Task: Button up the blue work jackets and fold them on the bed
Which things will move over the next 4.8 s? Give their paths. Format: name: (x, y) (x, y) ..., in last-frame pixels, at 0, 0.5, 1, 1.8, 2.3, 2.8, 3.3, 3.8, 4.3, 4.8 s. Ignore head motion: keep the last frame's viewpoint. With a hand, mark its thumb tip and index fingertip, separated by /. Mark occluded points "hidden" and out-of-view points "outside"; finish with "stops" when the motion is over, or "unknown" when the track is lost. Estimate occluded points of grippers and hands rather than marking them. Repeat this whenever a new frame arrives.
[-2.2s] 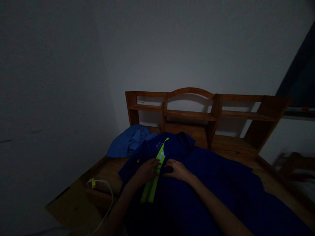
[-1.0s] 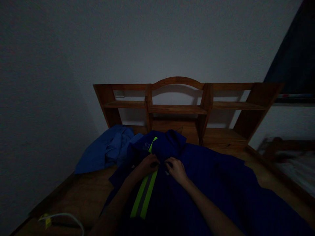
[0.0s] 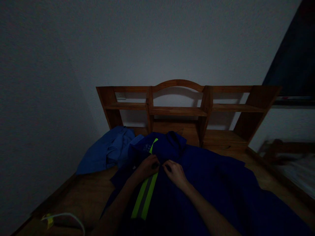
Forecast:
left hand: (158, 167)/(160, 165) (158, 167)/(160, 167) (157, 169)/(163, 165) (158, 170)/(162, 167) (158, 170)/(161, 167) (157, 172)/(161, 167) (159, 169)/(160, 168) (159, 165)/(160, 166) (155, 155)/(156, 155) (166, 158)/(163, 156)
right hand: (165, 166)/(163, 167) (165, 165)/(164, 167) (164, 166)/(167, 169) (165, 169)/(165, 168) (165, 167)/(166, 168) (166, 165)/(165, 167) (166, 165)/(165, 166) (167, 165)/(166, 166) (179, 174)/(179, 170) (187, 164)/(185, 167)

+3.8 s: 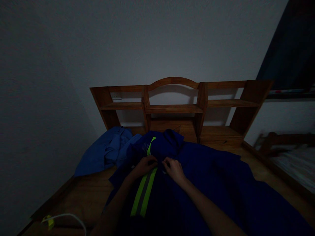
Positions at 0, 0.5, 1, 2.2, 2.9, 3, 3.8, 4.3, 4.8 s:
left hand: (157, 163)/(158, 163) (152, 153)/(154, 153) (163, 156)/(161, 153) (177, 166)/(178, 162) (178, 167)/(178, 165) (178, 167)/(179, 165) (178, 166)/(177, 165) (177, 166)/(179, 165) (177, 168)/(180, 163)
right hand: (164, 162)/(164, 164) (177, 170)/(177, 166) (184, 161)/(183, 163) (184, 163)/(182, 166) (183, 163)/(183, 166) stops

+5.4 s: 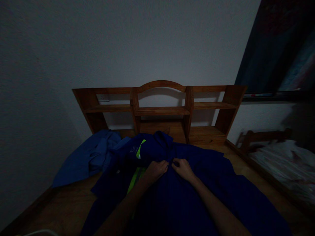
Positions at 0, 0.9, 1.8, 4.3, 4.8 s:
dark blue work jacket with reflective stripe: (161, 188) (161, 188) (161, 188) (165, 159) (165, 159)
right hand: (173, 163)/(173, 165) (174, 164)/(172, 163) (174, 162)/(172, 163) (183, 160)/(181, 161) (183, 161)/(181, 161)

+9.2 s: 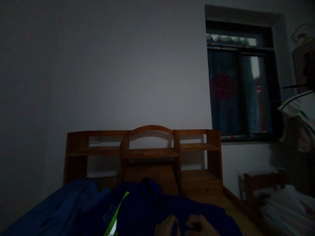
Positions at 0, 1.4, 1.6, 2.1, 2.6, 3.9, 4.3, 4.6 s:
dark blue work jacket with reflective stripe: (148, 215) outside outside outside outside outside stops
left hand: (174, 229)/(178, 225) (179, 227)/(183, 226) (178, 227)/(182, 226) (179, 227)/(183, 226) (179, 226)/(182, 227) (180, 225)/(182, 229) (179, 222)/(180, 227) (178, 222)/(180, 229)
right hand: (187, 233)/(187, 228) (186, 226)/(188, 231) stops

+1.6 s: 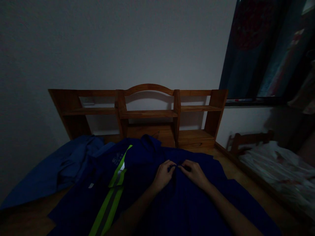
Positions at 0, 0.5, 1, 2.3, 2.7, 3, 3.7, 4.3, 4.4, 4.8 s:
left hand: (174, 167)/(178, 166) (176, 167)/(179, 166) (175, 166)/(178, 167) (176, 166)/(177, 167) (175, 164)/(176, 167) (175, 164)/(176, 168) (179, 167)/(176, 170) (156, 152)/(155, 155) (155, 153)/(155, 153) (171, 163)/(177, 156)
right hand: (181, 167)/(182, 169) (181, 166)/(181, 168) (181, 166)/(181, 168) (181, 167)/(182, 170) (181, 166)/(182, 169) (181, 166)/(182, 169) (181, 167)/(182, 170) (183, 175)/(181, 167) (181, 175)/(179, 168) (181, 160)/(179, 160)

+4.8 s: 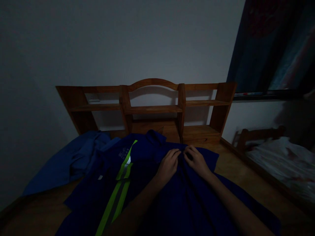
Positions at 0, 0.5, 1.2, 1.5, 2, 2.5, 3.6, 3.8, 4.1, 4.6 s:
left hand: (176, 158)/(182, 151) (179, 159)/(181, 157) (178, 160)/(179, 158) (179, 161)/(179, 160) (179, 161)/(180, 157) (177, 160)/(180, 157) (178, 159)/(181, 157) (178, 158)/(180, 157) (178, 158)/(180, 157) (178, 159)/(179, 159)

